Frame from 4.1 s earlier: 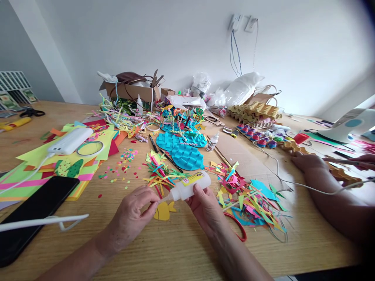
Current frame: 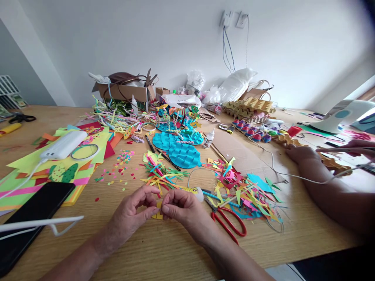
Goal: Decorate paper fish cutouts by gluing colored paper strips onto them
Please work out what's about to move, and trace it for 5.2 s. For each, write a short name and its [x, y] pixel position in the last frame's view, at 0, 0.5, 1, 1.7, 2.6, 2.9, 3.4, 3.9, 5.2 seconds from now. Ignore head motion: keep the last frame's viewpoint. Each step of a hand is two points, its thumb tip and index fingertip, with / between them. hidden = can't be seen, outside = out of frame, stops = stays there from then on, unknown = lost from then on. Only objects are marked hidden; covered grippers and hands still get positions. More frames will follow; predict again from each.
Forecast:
white glue bottle with yellow label: [189, 192] [189, 192] [189, 192] [189, 192] [189, 192] [189, 192] [189, 192] [188, 198] [201, 186]
left hand: [158, 207]/[160, 195] [157, 208]/[160, 195] [158, 211]/[162, 194] [164, 233]/[170, 203] [151, 207]/[154, 198] [146, 201]/[148, 195] [146, 202]/[146, 195] [145, 199]/[146, 201] [165, 206]/[175, 200]
right hand: [160, 207]/[164, 209] [158, 214]/[159, 215] [161, 218]/[164, 220] [163, 248]/[170, 242] [246, 175]/[243, 180] [250, 179]/[247, 181] [253, 172]/[251, 178] [194, 208]/[185, 187] [192, 192]/[192, 174]

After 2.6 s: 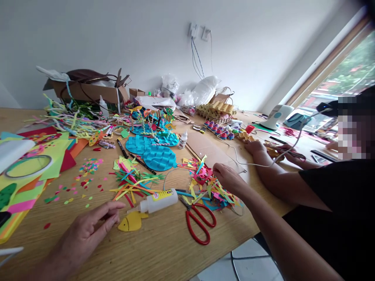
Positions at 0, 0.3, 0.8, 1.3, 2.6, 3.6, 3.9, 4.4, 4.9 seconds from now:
white glue bottle with yellow label: [160, 201] [160, 201] [160, 201] [159, 202] [160, 190] [123, 201] [121, 203] [119, 205] [118, 208]
left hand: [120, 219]/[125, 209] [115, 214]/[119, 206] [115, 216]/[116, 207] [113, 212]/[115, 214] [134, 216]/[146, 206] [119, 241]/[131, 233] [120, 240]/[132, 234] stops
right hand: [215, 171]/[213, 175] [218, 173]/[216, 176] [220, 167]/[219, 172] [168, 210]/[160, 190] [160, 196]/[162, 177] [120, 214]/[132, 197] [117, 215]/[129, 199] [115, 215]/[128, 201] [115, 216]/[126, 203]

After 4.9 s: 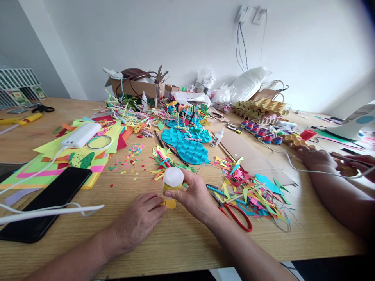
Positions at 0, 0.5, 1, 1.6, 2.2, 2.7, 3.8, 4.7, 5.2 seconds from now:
right hand: [163, 190]/[168, 183] [162, 192]/[170, 186] [166, 191]/[172, 182] [167, 198]/[168, 185] [165, 193]/[168, 182] [163, 193]/[168, 185] [161, 193]/[166, 183] [159, 192]/[166, 182] [163, 195]/[167, 185]

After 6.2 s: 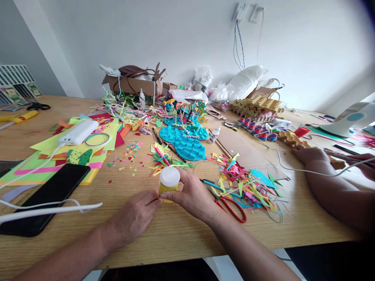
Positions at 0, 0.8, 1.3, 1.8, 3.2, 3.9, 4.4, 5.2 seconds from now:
white glue bottle with yellow label: [169, 182] [167, 174] [167, 175] [169, 174] [169, 178] [172, 181] [171, 175] [175, 172]
left hand: [155, 204]/[162, 208] [152, 204]/[163, 205] [152, 204]/[163, 205] [151, 204]/[163, 206] [153, 205]/[164, 204] [154, 204]/[164, 205] [152, 205]/[163, 205] [161, 220]/[171, 205]
right hand: [160, 194]/[165, 183] [157, 186]/[163, 175] [157, 187]/[162, 175] [159, 186]/[164, 175] [160, 190]/[164, 178] [162, 194]/[166, 182] [161, 186]/[165, 174] [164, 185]/[169, 173]

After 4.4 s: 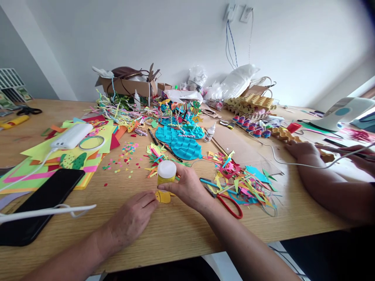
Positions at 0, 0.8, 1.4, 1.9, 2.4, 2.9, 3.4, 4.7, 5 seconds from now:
left hand: [148, 206]/[159, 206] [158, 221]/[168, 206] [159, 221]/[168, 206] [158, 222]/[168, 205] [158, 222]/[167, 205] [160, 221]/[168, 205] stops

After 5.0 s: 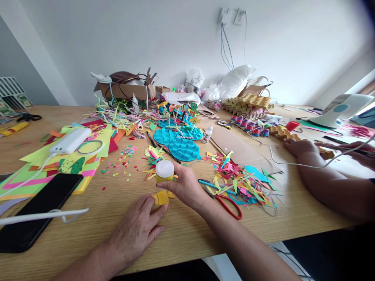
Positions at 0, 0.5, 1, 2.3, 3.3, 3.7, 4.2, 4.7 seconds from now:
white glue bottle with yellow label: [165, 173] [165, 172] [168, 177] [168, 183] [166, 180] [170, 178] [168, 174] [164, 171]
right hand: [156, 184]/[159, 174] [155, 184]/[158, 172] [158, 189]/[162, 178] [157, 195]/[161, 184] [157, 192]/[159, 180] [160, 191]/[163, 179] [158, 186]/[161, 174] [155, 184]/[158, 171]

